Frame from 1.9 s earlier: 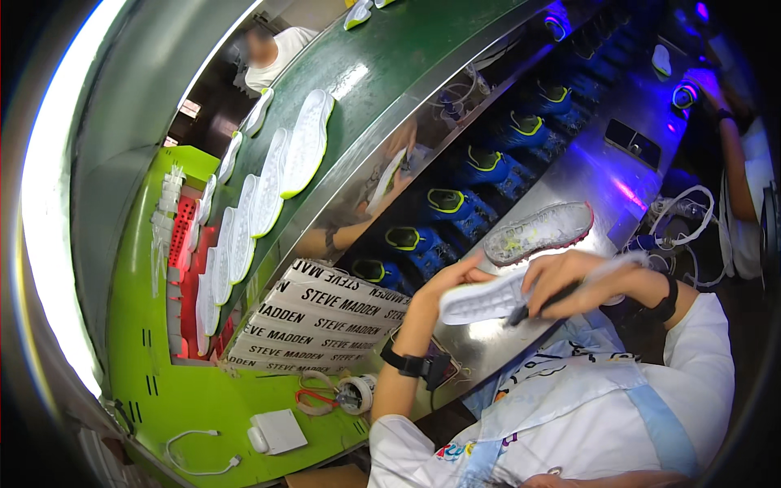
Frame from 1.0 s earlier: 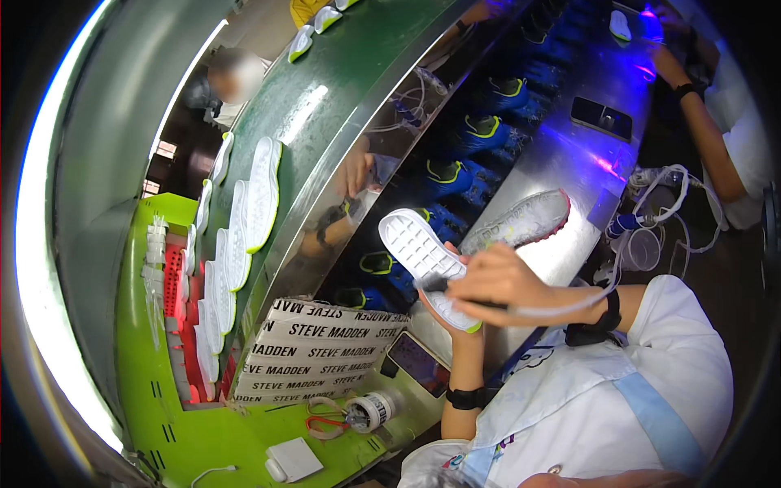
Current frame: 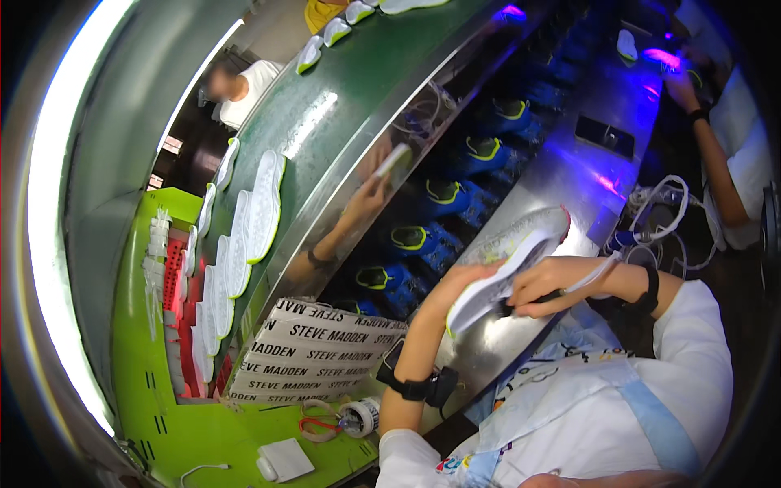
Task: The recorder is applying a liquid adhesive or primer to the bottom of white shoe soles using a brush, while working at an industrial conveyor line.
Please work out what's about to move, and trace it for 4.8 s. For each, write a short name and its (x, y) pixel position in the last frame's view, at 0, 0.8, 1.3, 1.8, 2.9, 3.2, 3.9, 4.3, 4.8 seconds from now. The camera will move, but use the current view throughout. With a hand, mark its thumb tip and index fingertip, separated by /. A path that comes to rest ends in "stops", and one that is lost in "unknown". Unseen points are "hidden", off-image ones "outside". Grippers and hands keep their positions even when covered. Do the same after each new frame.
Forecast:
black glue brush with feed tube: (537, 300) (566, 221) (564, 212) (568, 221) (501, 346) (506, 290) (504, 317) (519, 319) (569, 249)
white sole with lime trim: (498, 283) (275, 182) stops
white sole with lime trim: (412, 4) (412, 4) outside (427, 180) (488, 303) (458, 293) (435, 276) (487, 264) (495, 263)
left hand: (491, 268)/(506, 265) (374, 126)/(396, 95) outside (406, 198)/(418, 173) (468, 280)/(486, 284) (424, 287)/(449, 263) (415, 287)/(444, 250) (467, 262)/(498, 250) (486, 247)/(505, 236)
right hand: (531, 312)/(529, 314) (584, 208)/(567, 214) (580, 221)/(577, 207) (577, 231)/(568, 215) (499, 350)/(483, 353) (511, 306)/(496, 296) (487, 329)/(484, 338) (509, 332)/(510, 331) (562, 252)/(561, 262)

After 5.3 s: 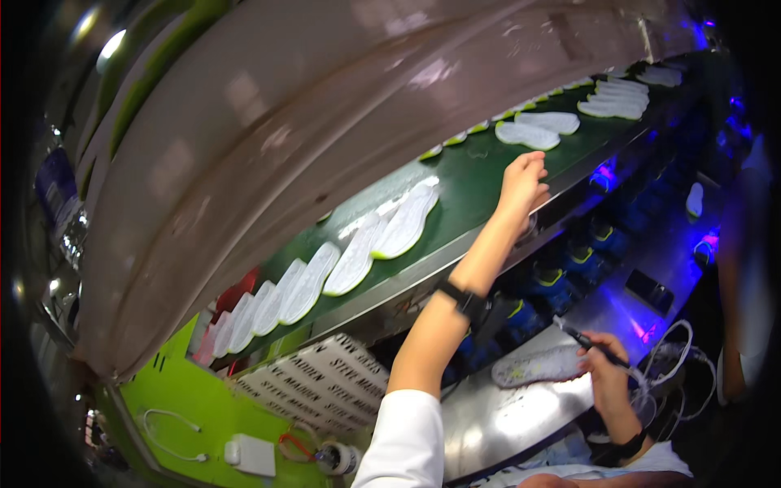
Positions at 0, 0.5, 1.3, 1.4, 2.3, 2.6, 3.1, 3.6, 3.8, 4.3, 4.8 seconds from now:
black glue brush with feed tube: (588, 344) (584, 357) (496, 439) (491, 452) (530, 405) (511, 423) (537, 407) (563, 404) (608, 358) (610, 328) (606, 331)
white sole with lime trim: (527, 135) (504, 159) (470, 396) (463, 395) (491, 386) (480, 383) (503, 363) (543, 379) (542, 371) (426, 221) (426, 221)
white sole with lime trim: (548, 122) (548, 122) (548, 122) (548, 122) (548, 122) (548, 122) (548, 122) (548, 122) (548, 122) (548, 122) (529, 137)
left hand: (541, 163)/(543, 164) (478, 170)/(473, 163) (450, 411)/(472, 398) (447, 408)/(470, 394) (465, 391)/(496, 365) (460, 390)/(488, 365) (471, 365)/(509, 349) (544, 364)/(555, 374) (540, 361)/(553, 366) (533, 140)/(537, 138) (505, 143)/(505, 146)
right hand: (591, 353)/(592, 338) (578, 364)/(580, 354) (495, 431)/(487, 422) (493, 446)/(483, 440) (525, 419)/(515, 408) (503, 430)/(497, 422) (523, 422)/(520, 426) (559, 416)/(557, 415) (600, 364)/(595, 368) (611, 339)/(612, 323) (609, 339)/(609, 325)

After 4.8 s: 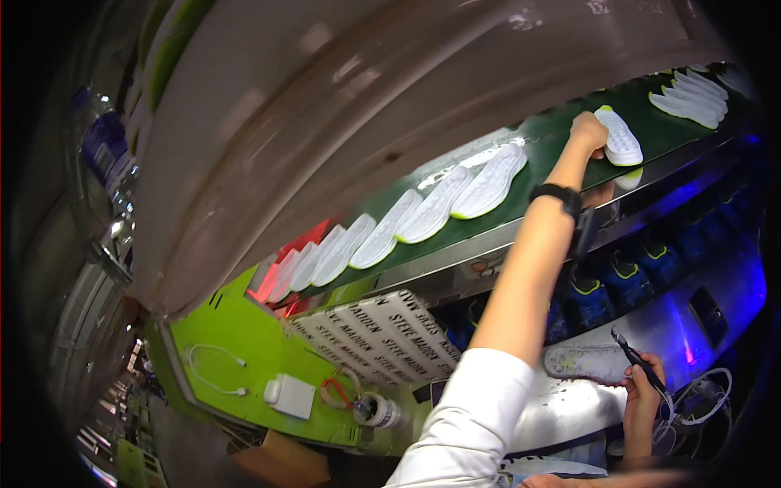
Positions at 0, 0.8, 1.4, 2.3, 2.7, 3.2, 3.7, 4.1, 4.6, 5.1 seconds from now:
black glue brush with feed tube: (637, 360) (535, 409) (539, 431) (560, 409) (570, 420) (610, 414) (657, 389) (645, 395) (654, 394) (669, 373)
white sole with lime trim: (619, 135) (522, 378) (549, 404) (538, 354) (569, 372) (566, 390) (545, 390) (566, 382) (567, 387) (537, 181)
left hand: (600, 132)/(599, 136) (496, 380)/(519, 373) (548, 383)/(557, 394) (517, 350)/(560, 338) (551, 362)/(581, 366) (576, 375)/(584, 381) (548, 383)/(561, 375) (554, 379)/(570, 357) (550, 382)/(575, 368) (597, 190)/(610, 190)
right hand: (636, 369)/(642, 355) (523, 414)/(525, 403) (534, 438)/(526, 434) (541, 408)/(533, 414) (552, 428)/(550, 426) (593, 419)/(589, 422) (642, 378)/(632, 384) (641, 387)/(628, 394) (657, 388)/(646, 399) (686, 362)/(669, 368)

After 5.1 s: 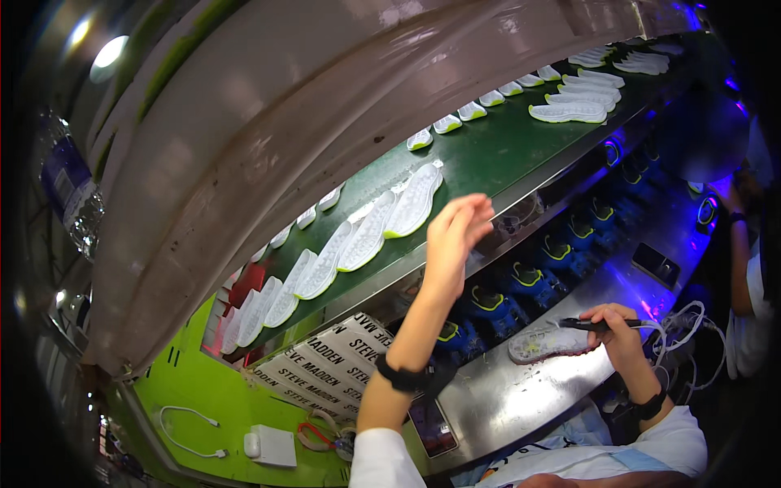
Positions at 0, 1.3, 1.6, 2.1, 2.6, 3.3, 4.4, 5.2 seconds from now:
black glue brush with feed tube: (596, 326) (547, 343) (519, 399) (531, 403) (555, 342) (549, 367) (615, 309) (616, 323)
white sole with lime trim: (567, 113) (520, 354) (496, 355) (530, 374) (514, 341) (527, 331) (448, 186) (448, 186)
white sole with lime trim: (580, 101) (580, 101) (580, 101) (580, 101) (580, 101) (580, 101) (580, 101) (518, 166)
left hand: (468, 204)/(483, 199) (493, 363)/(522, 354) (479, 369)/(502, 357) (523, 364)/(535, 366) (493, 348)/(525, 325) (504, 329)/(535, 319) (533, 186)/(555, 175) (500, 165)/(496, 156)
right hand: (608, 311)/(594, 322) (536, 359)/(533, 347) (511, 403)/(505, 394) (534, 413)/(520, 413) (542, 352)/(537, 339) (538, 378)/(533, 383) (626, 311)/(619, 306) (615, 329)/(614, 320)

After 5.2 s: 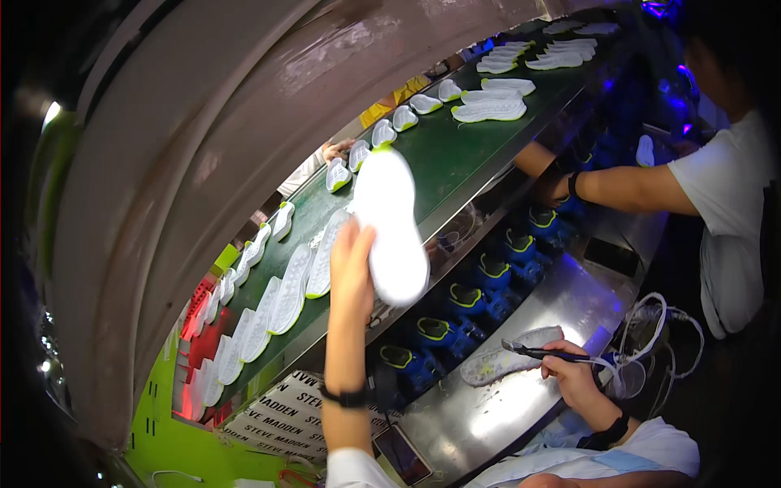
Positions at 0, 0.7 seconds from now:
black glue brush with feed tube: (547, 354) (468, 453)
white sole with lime trim: (390, 227) (435, 399)
left hand: (372, 229)/(373, 214) (422, 411)/(440, 394)
right hand: (547, 360)/(545, 350) (465, 458)/(452, 450)

